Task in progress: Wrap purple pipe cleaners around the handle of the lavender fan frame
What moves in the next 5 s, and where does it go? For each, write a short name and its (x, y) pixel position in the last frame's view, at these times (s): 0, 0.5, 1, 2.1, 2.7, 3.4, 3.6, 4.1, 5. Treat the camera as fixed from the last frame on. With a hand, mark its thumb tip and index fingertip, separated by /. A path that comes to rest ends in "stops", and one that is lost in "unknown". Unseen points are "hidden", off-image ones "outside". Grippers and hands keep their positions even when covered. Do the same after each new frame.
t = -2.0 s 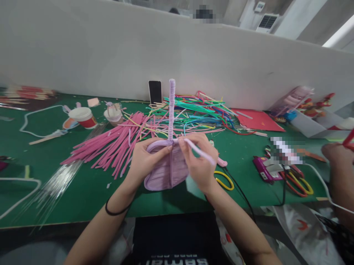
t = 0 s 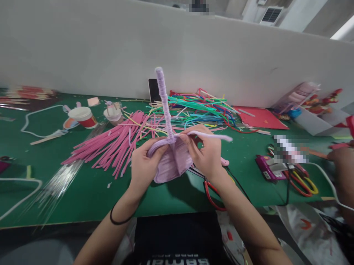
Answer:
lavender fan frame with handle: (173, 153) (166, 145) (167, 146) (196, 88) (149, 106) (156, 118) (151, 109) (100, 100) (109, 106)
purple pipe cleaner: (206, 135) (191, 141) (180, 169) (208, 133) (198, 114) (183, 120) (183, 129) (165, 156) (168, 149)
left hand: (167, 145)/(168, 140) (165, 151)/(161, 143) (159, 153)/(158, 146) (160, 169)/(157, 132) (173, 143)/(168, 132) (168, 143)/(162, 134) (167, 144)/(161, 136) (167, 150)/(154, 144) (169, 151)/(157, 142)
right hand: (183, 136)/(179, 140) (163, 143)/(163, 149) (164, 154)/(159, 154) (177, 142)/(180, 144) (174, 132)/(177, 142) (192, 121)/(177, 111) (193, 119)/(189, 112) (178, 158)/(171, 154) (177, 148)/(170, 148)

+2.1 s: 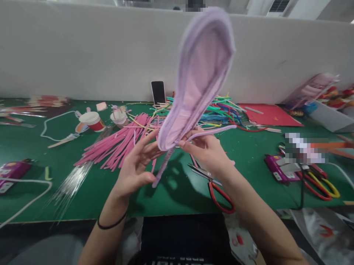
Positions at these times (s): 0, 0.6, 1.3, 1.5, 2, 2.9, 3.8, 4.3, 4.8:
lavender fan frame with handle: (195, 87) (150, 107) (157, 119) (152, 110) (103, 104) (112, 109) (139, 111) (144, 112) (143, 112)
purple pipe cleaner: (209, 132) (198, 113) (183, 120) (184, 129) (166, 156) (169, 149) (173, 139) (169, 138) (170, 138)
left hand: (161, 169)/(158, 132) (174, 143)/(169, 132) (169, 143)/(164, 134) (169, 145)/(162, 136) (169, 150)/(155, 144) (171, 151)/(159, 143) (169, 148)/(161, 140) stops
right hand: (178, 142)/(181, 144) (175, 132)/(178, 142) (193, 121)/(178, 111) (194, 118)/(190, 112) (179, 158)/(171, 154) (178, 148)/(171, 148) (185, 140)/(181, 141) (184, 137)/(175, 142) (182, 139)/(176, 142)

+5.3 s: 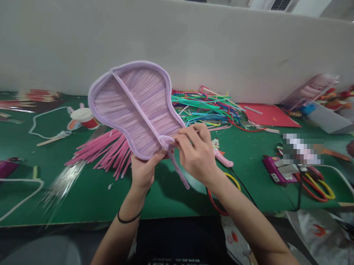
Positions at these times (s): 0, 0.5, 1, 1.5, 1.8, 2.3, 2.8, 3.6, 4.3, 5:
lavender fan frame with handle: (138, 112) (140, 114) (157, 121) (161, 123) (149, 111) (160, 122) (165, 125) (158, 115) (169, 127) (175, 122)
purple pipe cleaner: (166, 140) (165, 138) (165, 136) (167, 136) (173, 143) (168, 139) (170, 138) (179, 142) (181, 149) (184, 151)
left hand: (167, 150)/(160, 140) (165, 148)/(158, 140) (168, 151)/(164, 144) (168, 151)/(166, 145) (173, 153)/(164, 142) (170, 153)/(166, 145) (168, 151)/(163, 149) (173, 152)/(166, 140) (172, 152)/(170, 149) (180, 155)/(179, 150)
right hand: (179, 140)/(173, 143) (179, 143)/(174, 140) (175, 148)/(173, 147) (178, 149)/(172, 149) (179, 143)/(174, 147) (176, 156)/(171, 151) (179, 151)/(176, 152) (183, 144)/(177, 144) (198, 142)/(193, 139) (180, 154)/(178, 148)

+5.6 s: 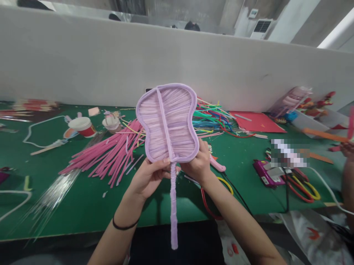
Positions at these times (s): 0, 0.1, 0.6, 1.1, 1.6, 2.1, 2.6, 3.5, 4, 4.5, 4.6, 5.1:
lavender fan frame with handle: (167, 127) (167, 128) (160, 130) (164, 133) (156, 129) (155, 127) (160, 131) (156, 125) (160, 120) (174, 128) (171, 124) (176, 115)
purple pipe cleaner: (176, 159) (176, 159) (181, 160) (180, 167) (178, 169) (182, 171) (186, 168) (180, 158) (178, 156) (187, 173) (188, 171) (184, 170)
left hand: (173, 162)/(173, 158) (173, 161)/(173, 159) (179, 162)/(170, 144) (177, 169)/(175, 158) (174, 173)/(174, 158) (176, 171)/(172, 154) (181, 166)/(177, 159) (174, 154)/(166, 147) (175, 153)/(168, 145) (179, 156)/(172, 140) (179, 155)/(173, 142) (178, 153)/(170, 138)
right hand: (182, 152)/(183, 160) (182, 152)/(182, 159) (179, 155)/(184, 162) (175, 161)/(182, 161) (180, 167)/(178, 163) (184, 166)/(182, 169) (189, 161)/(188, 167) (183, 160)/(179, 161) (179, 157)/(178, 159) (186, 155)/(184, 155) (186, 154)/(183, 156) (184, 151)/(182, 154)

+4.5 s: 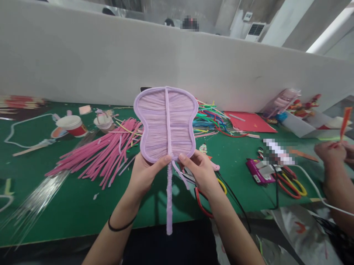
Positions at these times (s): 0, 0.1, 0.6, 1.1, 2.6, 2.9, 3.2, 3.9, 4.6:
lavender fan frame with handle: (168, 128) (165, 124) (170, 114) (175, 123) (179, 129) (183, 128) (181, 126) (186, 139) (183, 115)
purple pipe cleaner: (180, 174) (182, 172) (178, 171) (171, 170) (175, 168) (175, 153) (170, 143) (170, 155) (169, 155)
left hand: (172, 156)/(166, 141) (173, 156)/(167, 142) (172, 153)/(164, 139) (170, 150)/(167, 145) (174, 154)/(174, 151) (178, 159)/(177, 153) (176, 157)/(173, 151) (181, 162)/(175, 158) (171, 154)/(165, 147)
right hand: (180, 155)/(178, 155) (180, 154)/(177, 156) (178, 151)/(176, 155) (179, 148)/(176, 152) (177, 161)/(170, 162) (173, 149)/(173, 152) (168, 147)/(169, 149) (175, 145)/(164, 147) (176, 158)/(167, 161)

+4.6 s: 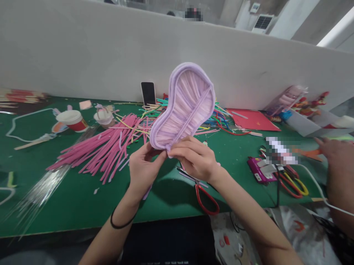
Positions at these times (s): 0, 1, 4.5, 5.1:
lavender fan frame with handle: (184, 110) (180, 111) (200, 131) (198, 125)
purple pipe cleaner: (169, 152) (166, 143) (175, 157) (174, 152)
left hand: (171, 151)/(165, 144) (171, 148)/(159, 144) (177, 155)/(169, 144) (181, 157)/(175, 151)
right hand: (176, 155)/(167, 157) (176, 142)/(164, 142) unknown

